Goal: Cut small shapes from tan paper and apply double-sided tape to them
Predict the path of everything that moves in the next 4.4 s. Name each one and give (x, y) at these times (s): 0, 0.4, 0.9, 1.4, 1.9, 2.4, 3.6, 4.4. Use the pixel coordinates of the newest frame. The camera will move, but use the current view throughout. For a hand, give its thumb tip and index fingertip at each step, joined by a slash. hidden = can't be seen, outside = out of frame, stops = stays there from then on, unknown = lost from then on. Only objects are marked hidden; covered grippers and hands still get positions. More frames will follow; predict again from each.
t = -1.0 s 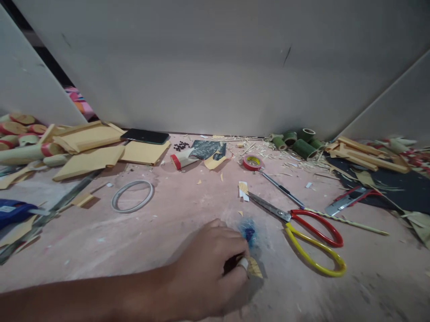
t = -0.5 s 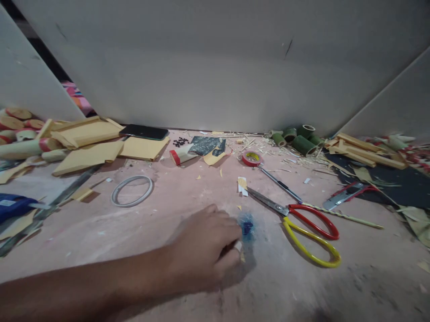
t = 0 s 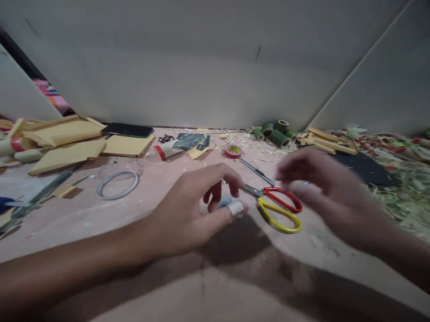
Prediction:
small white tape scrap: hidden hidden hidden (229, 206) (225, 199) hidden (225, 203) (226, 197)
left hand: (237, 204)/(241, 197) (230, 225)/(234, 233) (215, 201)/(219, 203) (215, 212)/(227, 211) (218, 198)/(221, 202) (223, 195)/(225, 204) (223, 206)/(222, 213) (228, 200)/(226, 213)
right hand: (276, 179)/(276, 172) (221, 221)/(224, 197) (246, 202)/(234, 201) (233, 208)/(229, 200) (226, 199)/(228, 188) (237, 211)/(233, 186) (232, 201)/(228, 200) (238, 190)/(240, 199)

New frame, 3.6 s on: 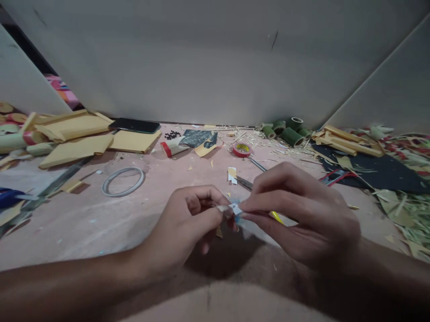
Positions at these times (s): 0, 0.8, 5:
small tan patterned paper shape: (220, 233) (220, 233) (243, 226)
left hand: (234, 212)/(232, 219) (239, 205)/(236, 219) (241, 224)/(247, 229)
right hand: (245, 207)/(240, 207) (253, 196)/(255, 206) unknown

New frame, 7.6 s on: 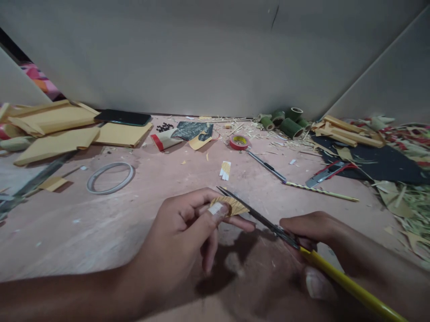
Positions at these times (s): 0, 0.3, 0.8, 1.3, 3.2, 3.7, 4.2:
small tan patterned paper shape: (232, 207) (231, 206) (231, 206) (231, 205) (235, 218) stops
left hand: (238, 205)/(239, 222) (235, 204)/(242, 225) (235, 202)/(236, 220) (231, 202)/(238, 221) (240, 215)/(239, 238) (238, 211)/(243, 241) (238, 210)/(238, 236)
right hand: (292, 283)/(269, 252) (291, 282)/(297, 288) (287, 293)/(275, 238) (288, 293)/(285, 271) unknown

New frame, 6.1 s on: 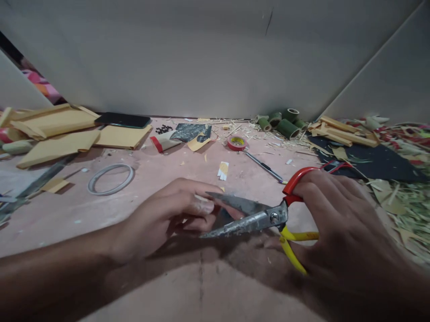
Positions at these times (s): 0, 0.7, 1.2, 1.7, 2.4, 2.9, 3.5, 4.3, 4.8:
left hand: (223, 212)/(242, 223) (233, 222)/(222, 225) (233, 214)/(231, 221) (232, 224)/(218, 228) (227, 212)/(226, 213) (232, 221)/(231, 218) (229, 214)/(227, 214) (228, 212)/(223, 216) (224, 211)/(222, 218)
right hand: (294, 224)/(284, 203) (285, 218)/(287, 207) (284, 216)/(289, 205) (282, 216)/(285, 207) (278, 208)/(279, 198) (291, 215)/(290, 202) (295, 214)/(293, 203) (293, 213)/(291, 201) (294, 211)/(291, 199)

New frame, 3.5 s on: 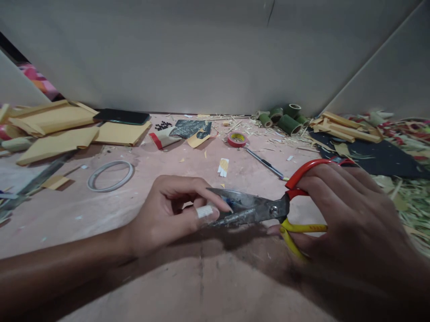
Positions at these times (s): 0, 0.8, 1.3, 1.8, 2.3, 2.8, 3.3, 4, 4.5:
scissors with red and yellow handles: (277, 210) (277, 209) (278, 208) (278, 207) (281, 200) (282, 202) (288, 212) (286, 199) (276, 178)
left hand: (228, 210)/(226, 211) (227, 208)/(222, 212) (223, 207)/(221, 214) (221, 208)/(224, 215) (216, 187)/(204, 188) (223, 212)/(239, 206) (235, 234)/(238, 237) (225, 190)/(220, 189) (224, 187)/(217, 189)
right hand: (295, 211)/(293, 199) (292, 209)/(291, 197) (294, 208)/(291, 196) (290, 208)/(290, 196) (283, 229)/(281, 196) (280, 209)/(283, 152) (292, 207)/(292, 152) (289, 206)/(287, 157) (278, 197)/(281, 174)

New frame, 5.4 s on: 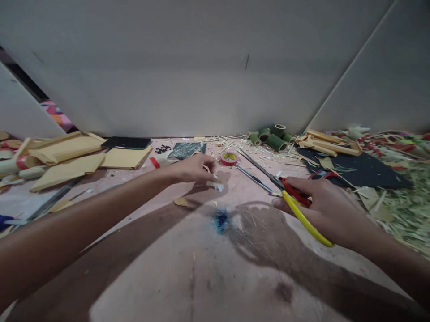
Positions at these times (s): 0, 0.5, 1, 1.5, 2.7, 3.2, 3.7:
scissors with red and yellow handles: (279, 185) (248, 191) (234, 195) (234, 208) (237, 223) (238, 224) (241, 225)
tan paper shape with white tape strips: (215, 185) (213, 181) (215, 212) (195, 187) (193, 195) stops
left hand: (220, 183)/(214, 177) (216, 186)/(204, 189) (225, 227)/(226, 242) (209, 193)/(219, 207) (204, 198)/(213, 221) (205, 198)/(212, 222) (205, 199)/(211, 227)
right hand: (269, 202)/(292, 206) (226, 212)/(244, 207) (210, 220)/(228, 207) (223, 233)/(240, 240) (223, 241)/(234, 245) (226, 243)/(233, 244) (230, 247)/(236, 247)

